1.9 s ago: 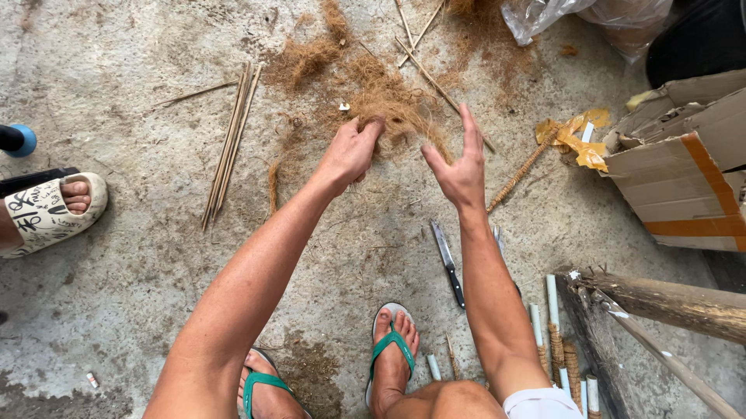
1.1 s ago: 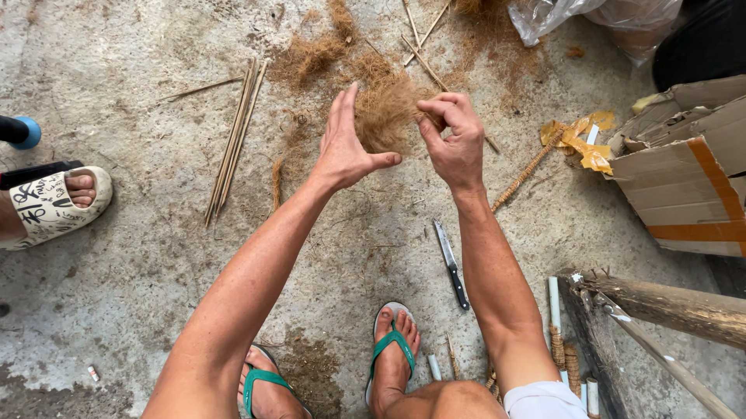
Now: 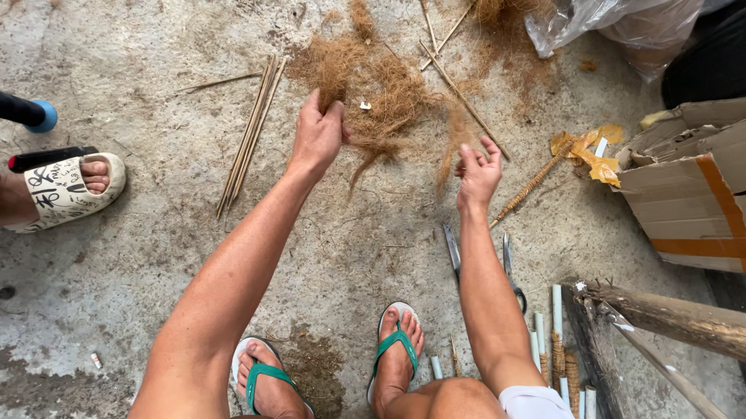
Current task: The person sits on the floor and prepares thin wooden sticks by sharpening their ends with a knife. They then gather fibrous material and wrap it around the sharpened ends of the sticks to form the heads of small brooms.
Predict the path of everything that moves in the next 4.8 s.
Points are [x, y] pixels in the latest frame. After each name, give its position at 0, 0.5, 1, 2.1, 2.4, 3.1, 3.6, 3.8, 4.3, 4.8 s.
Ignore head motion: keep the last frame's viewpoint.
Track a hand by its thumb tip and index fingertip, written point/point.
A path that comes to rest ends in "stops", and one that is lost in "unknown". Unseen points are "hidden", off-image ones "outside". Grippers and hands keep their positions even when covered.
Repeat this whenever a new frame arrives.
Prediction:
bunch of brown coconut fiber: [335, 72] [319, 68] [304, 64] [294, 78] [323, 97] [396, 145] [409, 156] [403, 157] [376, 142] [376, 155]
left hand: [337, 102]/[344, 102] [326, 97]/[331, 94] [325, 88]/[332, 94] [304, 98]/[317, 99] [290, 89]/[308, 105] [327, 147]/[328, 146] [369, 159]/[384, 152] [389, 156]/[398, 152] [352, 138]/[355, 134] [361, 150]/[362, 139]
right hand: [461, 146]/[479, 137] [503, 163]/[515, 162] [356, 190]/[382, 124] [442, 174]/[448, 147] [351, 125]/[350, 82] [406, 155]/[399, 129] [428, 153]/[412, 115] [425, 151]/[401, 113] [394, 160]/[397, 121] [391, 164]/[389, 133]

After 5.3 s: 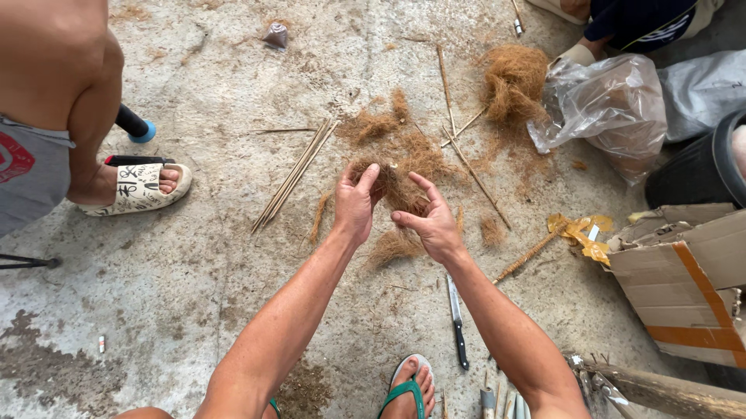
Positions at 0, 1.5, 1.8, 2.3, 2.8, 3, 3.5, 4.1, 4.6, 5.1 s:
bunch of brown coconut fiber: [390, 184] [399, 198] [387, 212] [443, 195] [438, 202] [453, 198] [402, 184] [383, 183] [395, 179] [387, 208]
left hand: [374, 168]/[373, 161] [355, 165]/[366, 149] [377, 163]/[376, 136] [438, 199]/[439, 165] [429, 202]/[431, 164] [447, 214]/[451, 183] [396, 169]/[412, 164] [371, 155]/[380, 145] [391, 171]/[405, 162] [371, 163]/[373, 147]
right hand: [395, 215]/[412, 172] [408, 186]/[401, 179] [399, 208]/[389, 181] [478, 163]/[465, 132] [479, 164]/[466, 130] [505, 151]/[499, 120] [405, 183]/[416, 152] [391, 214]/[385, 221] [399, 195]/[396, 172] [395, 204]/[385, 192]

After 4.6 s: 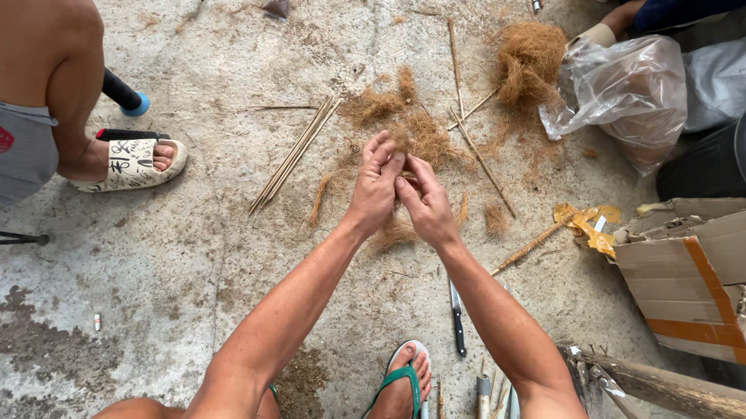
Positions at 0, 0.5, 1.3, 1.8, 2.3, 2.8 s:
bunch of brown coconut fiber: [400, 163] [390, 194] [421, 164] [372, 147] [395, 146] [378, 135]
left hand: [396, 154]/[411, 146] [375, 146]/[377, 128] [422, 187]/[429, 183] [368, 146]/[380, 139] [392, 162]/[402, 159] [376, 150]/[386, 148]
right hand: [404, 181]/[401, 156] [399, 190]/[388, 177] [449, 159]/[435, 140] [401, 195]/[395, 182] [390, 184]/[394, 162] [394, 194]/[391, 192]

